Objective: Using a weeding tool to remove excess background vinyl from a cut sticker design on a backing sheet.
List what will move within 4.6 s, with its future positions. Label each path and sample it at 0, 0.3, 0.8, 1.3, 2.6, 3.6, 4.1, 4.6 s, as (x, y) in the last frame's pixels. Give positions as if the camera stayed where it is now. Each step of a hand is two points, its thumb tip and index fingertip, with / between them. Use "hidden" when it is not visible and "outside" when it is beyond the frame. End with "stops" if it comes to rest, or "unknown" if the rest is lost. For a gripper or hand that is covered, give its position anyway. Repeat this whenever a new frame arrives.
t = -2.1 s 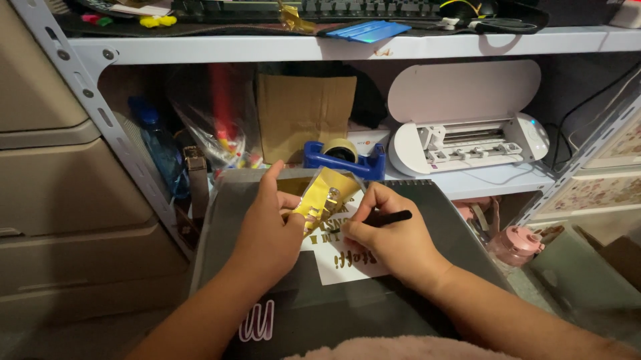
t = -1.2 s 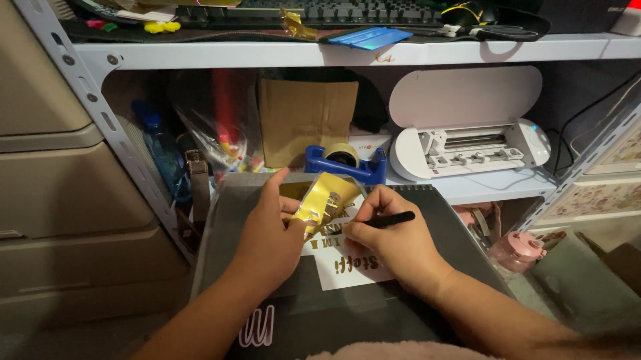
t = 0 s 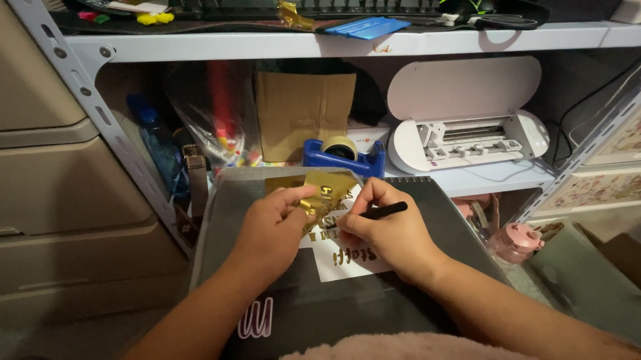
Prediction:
black weeding tweezers: (377, 213) (377, 212) (367, 202) (366, 202) (374, 198) (383, 198) (391, 199) (389, 199)
gold vinyl sheet with white backing: (335, 225) (336, 225) (336, 225) (336, 224) (329, 226) (335, 219) (344, 212) (342, 213)
dark spiral notebook with translucent cover: (345, 266) (345, 266) (345, 266) (345, 266) (345, 266) (344, 259) (350, 254) (348, 254)
left hand: (304, 212)/(316, 191) (311, 217)/(314, 192) (312, 218)/(317, 194) (309, 217)/(316, 191) (328, 235)/(304, 151) (331, 240)/(315, 144) (341, 236)/(333, 138) (339, 235)/(324, 139)
right hand: (336, 227)/(347, 224) (334, 227)/(346, 220) (342, 211)/(351, 201) (342, 212)/(348, 205) (351, 207)/(366, 198) (361, 209)/(377, 199) (372, 209)/(385, 199) (370, 209)/(383, 199)

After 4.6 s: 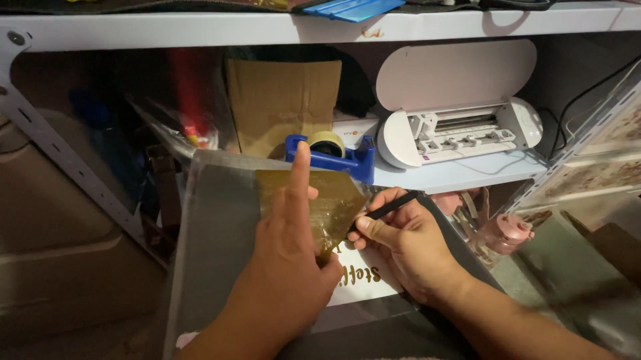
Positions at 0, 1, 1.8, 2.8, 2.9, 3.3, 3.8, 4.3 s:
black weeding tweezers: (382, 211) (396, 197) (394, 201) (403, 202) (402, 202) (403, 202) (391, 203) (386, 203)
gold vinyl sheet with white backing: (329, 236) (328, 221) (321, 226) stops
dark spiral notebook with translucent cover: (337, 278) (335, 264) (332, 267) (331, 270) stops
left hand: (325, 262)/(303, 147) (336, 260)/(309, 134) (331, 262)/(296, 140) (328, 268)/(303, 144) (330, 270)/(302, 145) (332, 270)/(302, 144) (316, 257)/(287, 144) (317, 256)/(284, 147)
right hand: (360, 223)/(375, 211) (369, 210)/(389, 195) (368, 213)/(386, 200) (374, 215)/(391, 201) (375, 215)/(392, 201) (375, 218)/(392, 204) (364, 215)/(383, 202) (359, 215)/(377, 203)

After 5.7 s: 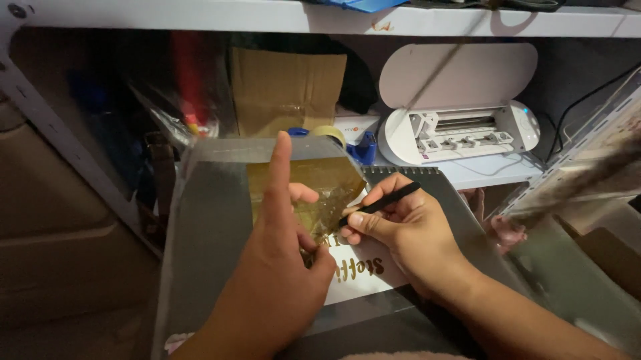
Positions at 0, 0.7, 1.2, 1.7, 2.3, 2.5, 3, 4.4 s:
dark spiral notebook with translucent cover: (332, 272) (338, 277) (341, 280) stops
left hand: (323, 252)/(283, 142) (307, 235)/(243, 139) (301, 230)/(248, 155) (299, 227)/(249, 163) (291, 233)/(271, 175) (296, 233)/(271, 176) (325, 263)/(282, 150) (306, 230)/(255, 155)

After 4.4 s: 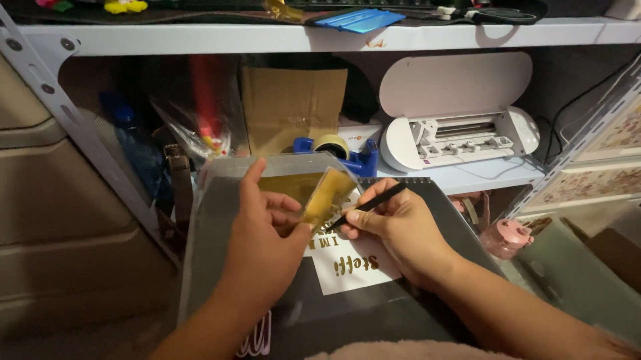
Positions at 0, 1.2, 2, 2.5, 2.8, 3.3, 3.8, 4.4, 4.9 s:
left hand: (306, 225)/(262, 161) (326, 257)/(306, 160) (325, 258)/(298, 154) (323, 258)/(295, 155) (320, 258)/(294, 154) (322, 256)/(291, 153) (320, 236)/(276, 150) (300, 224)/(260, 161) (295, 227)/(264, 168)

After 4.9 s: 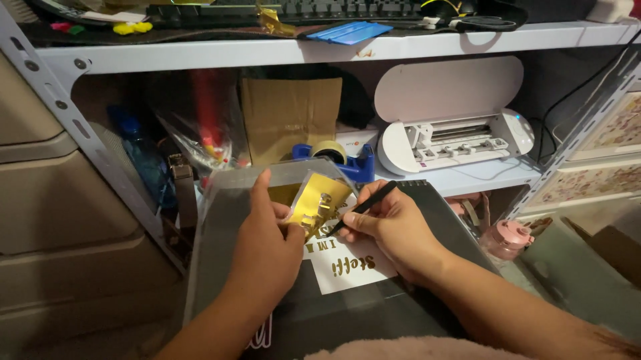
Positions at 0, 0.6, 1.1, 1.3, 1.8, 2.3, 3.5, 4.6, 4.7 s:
left hand: (293, 225)/(263, 172) (292, 229)/(264, 174) (296, 227)/(263, 174) (298, 227)/(268, 173) (307, 231)/(277, 172) (297, 225)/(283, 185) (315, 260)/(298, 198) (294, 241)/(292, 216) (293, 242)/(286, 212)
right hand: (346, 215)/(363, 204) (344, 216)/(361, 204) (344, 220)/(360, 204) (346, 217)/(363, 203) (348, 214)/(366, 203) (343, 223)/(358, 208) (333, 227)/(346, 211) (348, 223)/(361, 208) (358, 217)/(369, 205)

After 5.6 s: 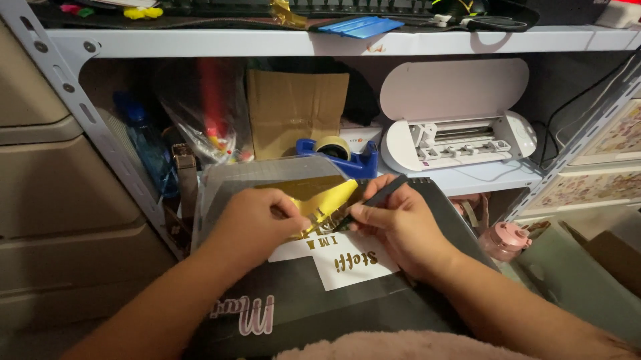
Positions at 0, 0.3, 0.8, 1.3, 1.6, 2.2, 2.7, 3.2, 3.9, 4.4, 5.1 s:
black weeding tweezers: (372, 202) (369, 202) (367, 201) (366, 201) (365, 205) stops
left hand: (302, 222)/(301, 219) (304, 224)/(295, 201) (301, 225)/(290, 196) (307, 228)/(299, 196) (306, 230)/(302, 197) (308, 231)/(305, 200) (307, 232)/(305, 199) (309, 232)/(304, 201) stops
right hand: (352, 210)/(363, 197) (348, 211)/(360, 198) (344, 212)/(356, 199) (344, 214)/(357, 201) (342, 214)/(353, 202) (341, 218)/(353, 205) (337, 218)/(350, 205) (337, 220)/(349, 208) (339, 219)/(349, 207) stops

